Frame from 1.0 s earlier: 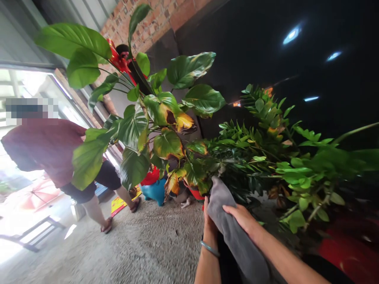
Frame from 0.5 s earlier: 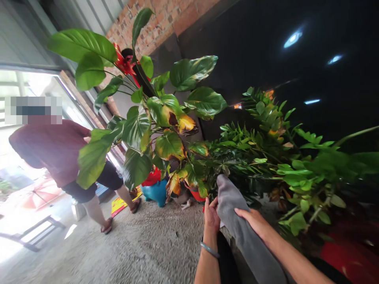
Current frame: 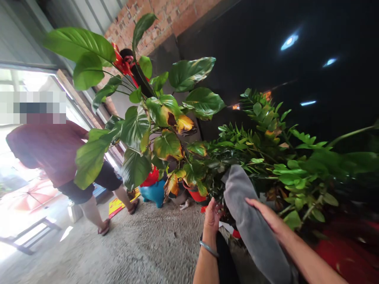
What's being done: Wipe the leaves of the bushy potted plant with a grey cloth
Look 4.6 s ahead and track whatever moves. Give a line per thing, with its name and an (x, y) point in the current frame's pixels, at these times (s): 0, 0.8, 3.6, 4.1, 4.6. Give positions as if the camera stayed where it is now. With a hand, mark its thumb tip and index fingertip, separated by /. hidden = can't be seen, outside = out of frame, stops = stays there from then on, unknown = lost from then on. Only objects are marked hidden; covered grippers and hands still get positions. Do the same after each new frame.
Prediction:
grey cloth: (253, 222) (254, 231) (223, 219) (222, 210) (237, 206)
left hand: (215, 196)/(218, 200) (210, 195)/(207, 197) unknown
right hand: (241, 203)/(241, 210) (251, 196)/(249, 201) (216, 197)/(218, 204) (215, 192)/(214, 198) (233, 190)/(232, 198)

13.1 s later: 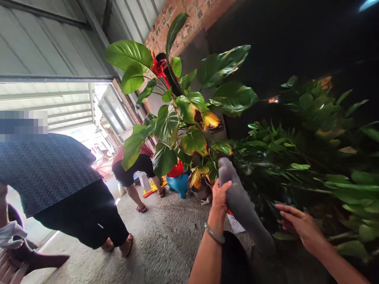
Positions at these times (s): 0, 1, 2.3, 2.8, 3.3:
grey cloth: (244, 207) (242, 215) (248, 245) stops
left hand: (234, 185)/(229, 182) (236, 189)/(233, 183) (255, 232)/(253, 216) stops
right hand: (279, 212)/(276, 209) (294, 209)/(281, 206) (294, 209)/(286, 208) stops

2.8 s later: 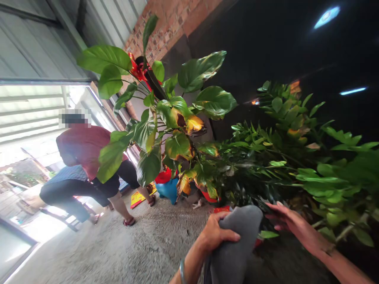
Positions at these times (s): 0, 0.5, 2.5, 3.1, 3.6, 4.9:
grey cloth: (234, 246) (236, 246) (252, 216) (250, 244) (244, 254) (240, 183)
left hand: (240, 239)/(238, 218) (241, 236)/(239, 218) (261, 213)/(258, 194) (258, 238)/(260, 217) (244, 245)/(243, 225) (240, 184)/(230, 169)
right hand: (275, 205)/(267, 205) (275, 206)/(268, 207) (276, 206)/(262, 211) (281, 207)/(264, 209) (277, 208)/(263, 215) (277, 205)/(264, 211)

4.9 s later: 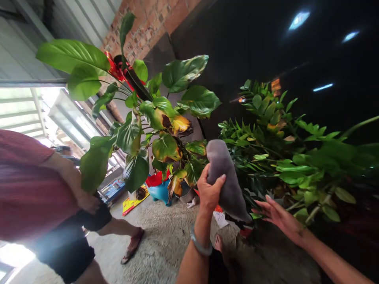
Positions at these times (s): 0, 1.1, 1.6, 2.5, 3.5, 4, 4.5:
grey cloth: (226, 180) (243, 213) (216, 209) (208, 199) (240, 207) (228, 227) (225, 225)
left hand: (226, 180)/(217, 166) (248, 211)/(247, 192) (215, 199)/(209, 187) (205, 190)/(198, 181) (241, 198)/(239, 181) (230, 219)/(235, 203) (224, 217)/(227, 200)
right hand: (262, 197)/(251, 204) (267, 195)/(249, 196) (264, 196)/(249, 204) (261, 198)/(250, 204) (268, 199)/(249, 207) (268, 196)/(249, 203) (265, 198)/(247, 206)

